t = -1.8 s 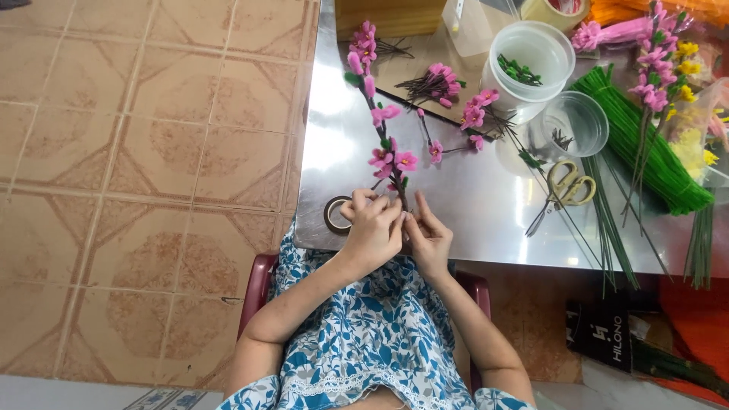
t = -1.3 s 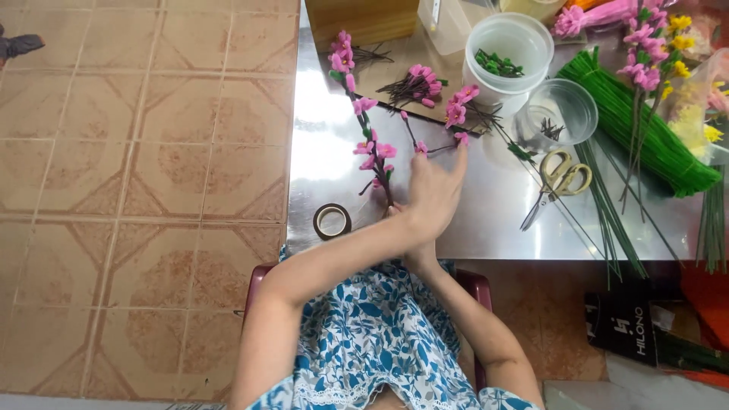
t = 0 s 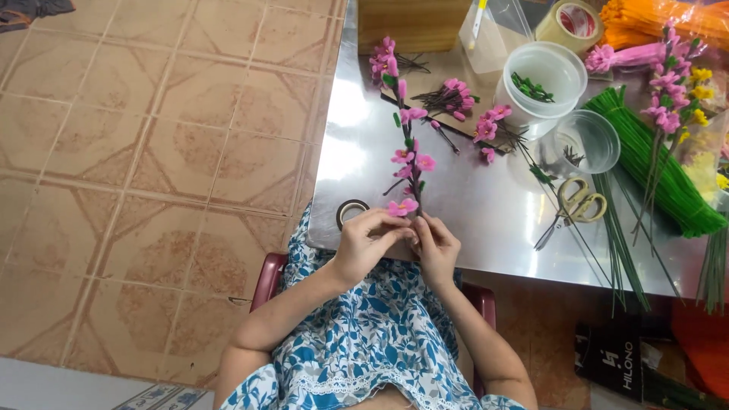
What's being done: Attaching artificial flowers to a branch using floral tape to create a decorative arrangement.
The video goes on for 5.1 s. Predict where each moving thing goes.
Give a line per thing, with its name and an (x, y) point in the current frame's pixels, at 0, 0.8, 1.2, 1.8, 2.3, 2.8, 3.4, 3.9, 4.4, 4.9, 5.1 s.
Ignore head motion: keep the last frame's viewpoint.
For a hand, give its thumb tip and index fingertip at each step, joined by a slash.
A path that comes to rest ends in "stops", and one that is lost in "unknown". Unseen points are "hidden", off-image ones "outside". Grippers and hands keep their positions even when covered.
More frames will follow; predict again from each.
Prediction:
pink blossom branch: (408, 142) (428, 163) (437, 167) (453, 148) (435, 160) (432, 153) (426, 159) (416, 167) (374, 188) (368, 194) (366, 194)
single pink flower on wire stem: (401, 207) (416, 229) (416, 231) (383, 157) stops
left hand: (414, 231)/(413, 224) (427, 243)/(414, 240) (429, 242)/(408, 241) (388, 167)/(371, 168) (416, 220)/(413, 219) (417, 227)/(415, 187) (405, 231)/(414, 208) (399, 224)/(402, 207) (370, 207)/(365, 181) (363, 211)/(362, 179) (362, 208)/(361, 174)
right hand: (422, 220)/(419, 212) (432, 242)/(428, 233) (434, 245)/(427, 236) (439, 227)/(431, 222) (432, 246)/(424, 239) (429, 248)/(424, 254) (429, 253)/(419, 248) (427, 255)/(418, 249) (411, 256)/(405, 251) (409, 260)/(402, 253) (407, 263)/(400, 257)

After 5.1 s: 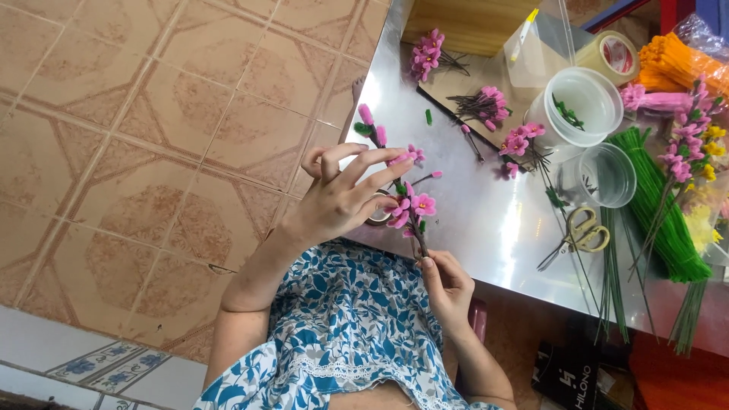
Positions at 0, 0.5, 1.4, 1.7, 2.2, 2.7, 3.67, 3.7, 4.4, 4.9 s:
pink blossom branch: (400, 184) (401, 183) (404, 177) (445, 159) (476, 152) (425, 143) (446, 155) (444, 154) (430, 150) (384, 140)
single pink flower on wire stem: (416, 155) (416, 155) (416, 155) (416, 155) (416, 155) (424, 205) (445, 220) (443, 220) (440, 217) (405, 193)
left hand: (395, 198)/(409, 164) (401, 198)/(415, 168) (402, 193)/(423, 202) (404, 195)/(417, 206) (411, 169)/(406, 161) (432, 224)/(430, 216) (447, 236)/(434, 226) (446, 237)/(432, 226) (436, 231)/(428, 224) (425, 207)/(420, 201)
right hand: (424, 261)/(418, 254) (425, 259)/(417, 254) (426, 258)/(417, 251) (437, 251)/(427, 248) (459, 233)/(456, 224) (435, 229)/(437, 218) (439, 239)/(437, 228) (439, 239)/(437, 228) (439, 236)/(441, 227) (424, 207)/(424, 203)

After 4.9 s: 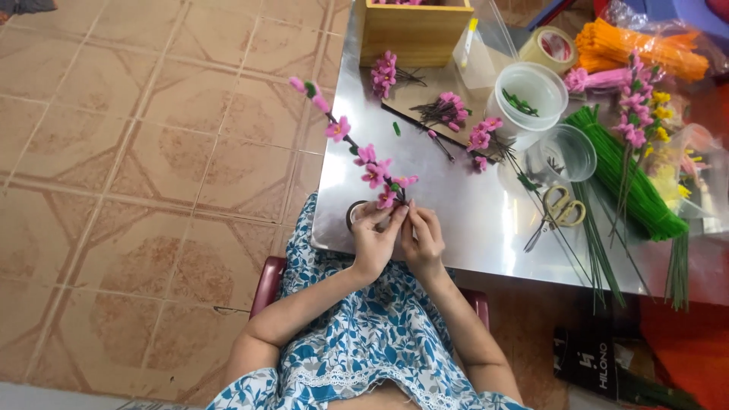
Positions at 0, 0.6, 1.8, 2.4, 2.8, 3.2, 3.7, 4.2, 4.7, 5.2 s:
pink blossom branch: (359, 154) (401, 142) (411, 130) (395, 141) (402, 138) (387, 142) (399, 135) (407, 142) (425, 139) (428, 136)
single pink flower on wire stem: (386, 198) (415, 191) (422, 190) hidden hidden hidden hidden hidden hidden hidden
left hand: (407, 208)/(402, 204) (414, 216)/(409, 214) (421, 211)/(415, 215) (423, 209)/(421, 211) (420, 212)/(414, 209) (417, 216)/(410, 207) (421, 210)/(414, 204) (423, 216)/(421, 220) (420, 210)/(419, 212) (419, 216)/(414, 208)
right hand: (406, 208)/(405, 205) (418, 221)/(414, 219) (419, 218)/(416, 220) (423, 218)/(427, 210) (424, 213)/(423, 212) (415, 223)/(421, 214) (420, 211)/(418, 214) (417, 209)/(411, 211) (413, 200)/(414, 208) (413, 201)/(419, 201)

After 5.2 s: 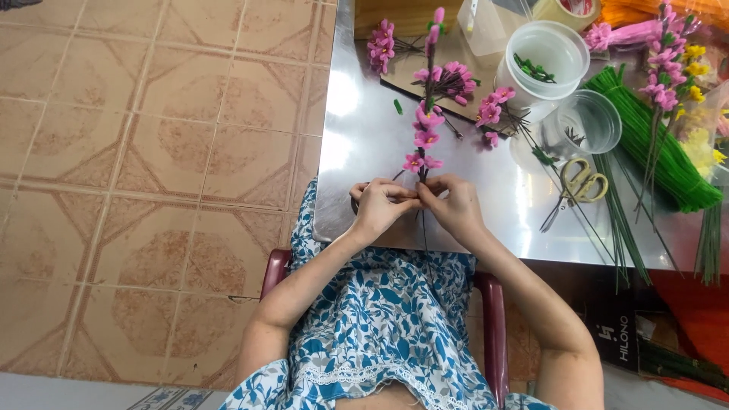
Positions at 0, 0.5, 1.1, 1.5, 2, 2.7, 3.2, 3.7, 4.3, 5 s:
pink blossom branch: (428, 114) (391, 122) (394, 121) (412, 120) (396, 124) (416, 117) (387, 123) (399, 130) (548, 124) (574, 130)
brown floral tape roll: (363, 200) (363, 200) (363, 200) (363, 200) (363, 200) (363, 200) (363, 200) (397, 208) (376, 221) (360, 195)
left hand: (422, 201)/(417, 193) (414, 195)/(412, 197) (419, 198)/(417, 195) (423, 197)/(414, 204) (422, 201)/(420, 203) (424, 205)/(413, 209) (427, 199)/(414, 201) (424, 221)/(415, 194) (374, 227)/(375, 223) (368, 210)/(359, 206)
right hand: (415, 186)/(422, 185) (408, 182)/(419, 184) (415, 188)/(413, 186) (418, 186)/(424, 182) (411, 190)/(421, 165) (413, 189)/(424, 188) (424, 211)/(427, 197) (445, 215)/(444, 201) (528, 226)/(526, 215) (550, 226)/(549, 217)

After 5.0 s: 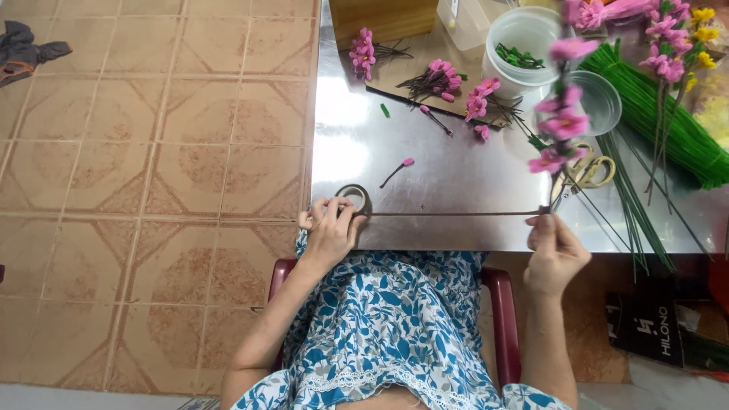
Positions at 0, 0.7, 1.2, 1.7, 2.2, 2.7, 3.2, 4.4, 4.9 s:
pink blossom branch: (563, 114) (368, 140) (322, 154) (332, 140) (365, 128) (430, 138) (452, 149) (524, 168) (530, 177)
left hand: (364, 214)/(355, 212) (418, 250)/(417, 209) (416, 236)/(411, 233) (412, 232)/(409, 227) (408, 229)/(410, 226) (416, 236)/(418, 237) (425, 246)/(423, 249) (428, 238)/(422, 238) (433, 242)/(420, 248)
right hand: (548, 215)/(547, 207) (444, 240)/(436, 235) (420, 242)/(415, 228) (419, 229)/(419, 228) (413, 229)/(411, 223) (415, 231)/(416, 224) (426, 230)/(439, 234) (424, 232)/(422, 224) (428, 234)/(427, 234)

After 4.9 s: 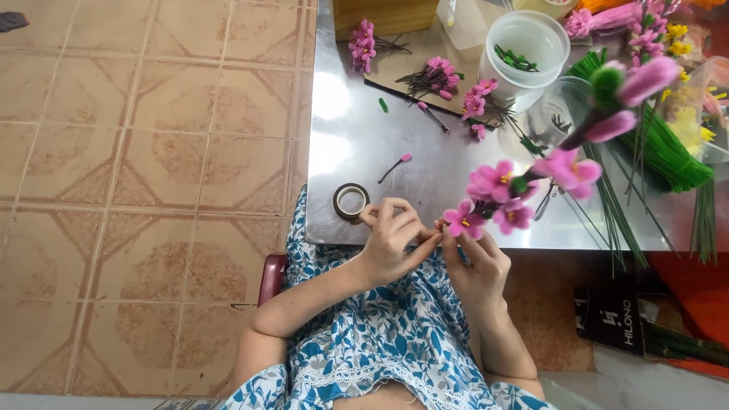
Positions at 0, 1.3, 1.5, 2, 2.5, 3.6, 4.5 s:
pink blossom branch: (541, 171) (398, 122) (389, 132) (409, 112) (423, 96) (415, 107) (431, 116)
left hand: (441, 234)/(428, 240) (437, 201)/(433, 207) (437, 202)/(433, 207) (433, 201)/(430, 202) (429, 195)/(426, 194) (434, 193)/(431, 194) (431, 206)/(429, 204)
right hand: (437, 226)/(437, 225) (444, 216)/(444, 197) (441, 215)/(440, 208) (438, 204)/(438, 199) (436, 204)/(433, 190) (435, 200)/(437, 192) (438, 194)/(437, 179)

